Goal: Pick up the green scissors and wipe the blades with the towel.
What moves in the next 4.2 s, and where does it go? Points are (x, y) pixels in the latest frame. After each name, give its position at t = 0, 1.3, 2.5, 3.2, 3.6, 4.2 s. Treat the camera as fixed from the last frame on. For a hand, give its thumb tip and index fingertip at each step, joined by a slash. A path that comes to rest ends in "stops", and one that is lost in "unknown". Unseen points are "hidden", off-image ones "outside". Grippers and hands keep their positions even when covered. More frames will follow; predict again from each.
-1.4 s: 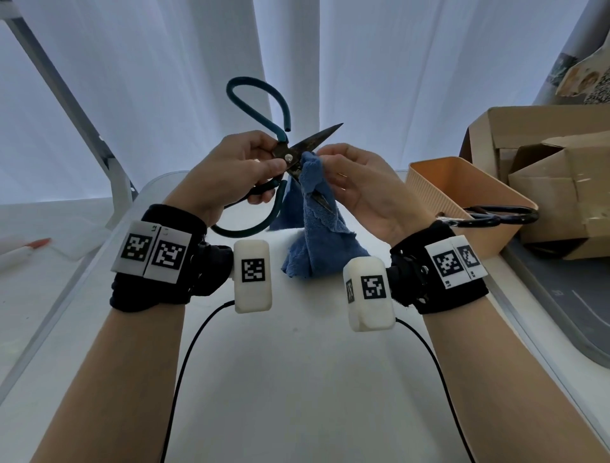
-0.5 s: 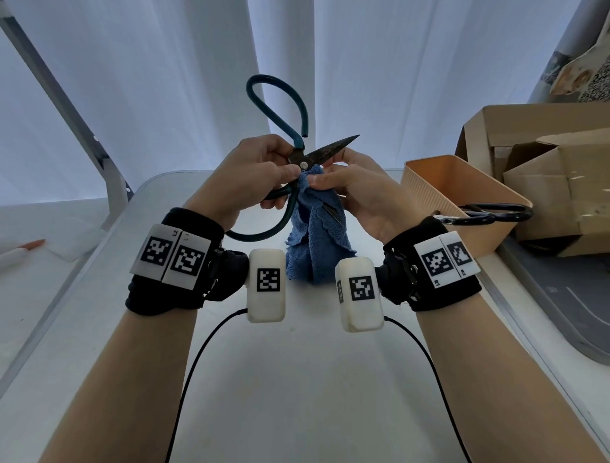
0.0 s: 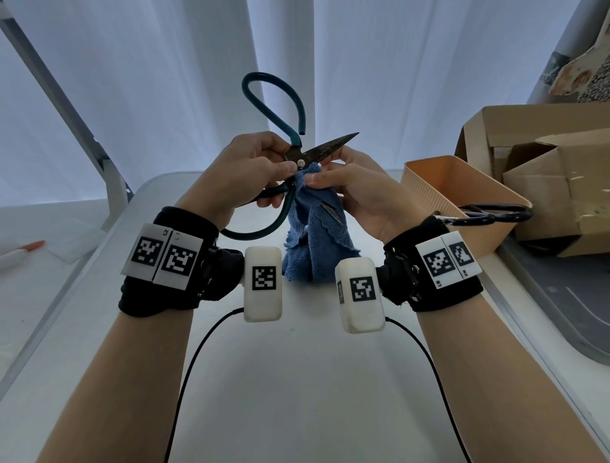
green scissors: (299, 161) (298, 156) (301, 162) (288, 158) (284, 155) (279, 150)
blue towel: (317, 227) (317, 233) (319, 240) stops
left hand: (289, 168)/(293, 161) (295, 155)/(299, 153) (295, 165)/(303, 164) (284, 160)/(288, 161) (280, 156)/(283, 156) (274, 152)/(278, 151)
right hand: (305, 182)/(311, 163) (303, 166)/(294, 194) (299, 168)/(284, 192) (294, 170)/(295, 204) (294, 171)/(295, 201) (293, 167)/(306, 203)

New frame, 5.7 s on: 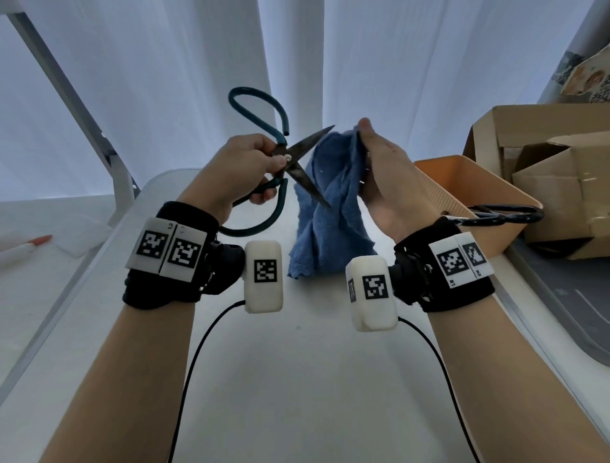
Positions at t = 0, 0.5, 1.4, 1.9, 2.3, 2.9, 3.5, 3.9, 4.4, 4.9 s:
green scissors: (286, 158) (305, 159) (281, 142) (277, 137) (259, 130) (293, 151) (231, 119) (250, 126) (259, 116) (287, 114)
blue towel: (331, 210) (325, 227) (323, 223) (325, 222) (334, 218) (327, 213) (320, 227) (324, 223) (318, 245) (318, 245)
left hand: (282, 159)/(285, 161) (300, 162)/(302, 163) (277, 144)/(280, 141) (270, 140)/(274, 139) (253, 133)/(261, 133) (289, 151)/(291, 153) (227, 121)/(233, 120) (248, 126)/(253, 129) (258, 116)/(263, 121) (281, 121)/(293, 123)
right hand: (360, 124)/(338, 136) (307, 176)/(331, 172) (305, 176)/(336, 167) (309, 176)/(333, 167) (339, 166)/(334, 154) (338, 157)/(328, 150) (311, 188)/(311, 172) (337, 166)/(327, 162) (310, 170)/(298, 190) (336, 143)/(331, 161)

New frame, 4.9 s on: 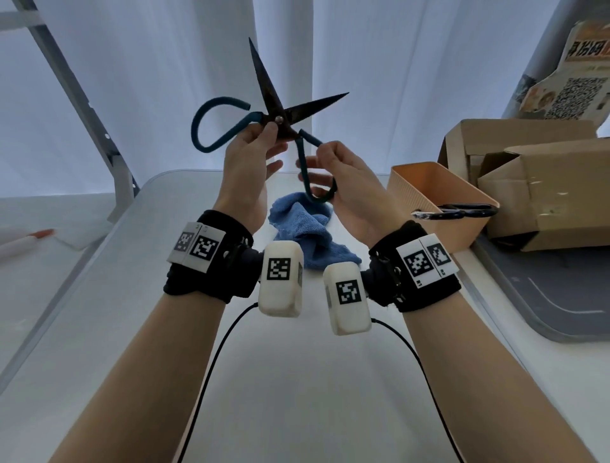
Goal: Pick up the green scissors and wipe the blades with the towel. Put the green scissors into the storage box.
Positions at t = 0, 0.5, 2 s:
green scissors: (279, 120) (298, 124) (467, 201)
left hand: (274, 126)/(284, 128) (249, 153)/(258, 150) (455, 187)/(451, 210)
right hand: (321, 147)/(317, 161) (347, 143)/(339, 160) (488, 185)/(480, 191)

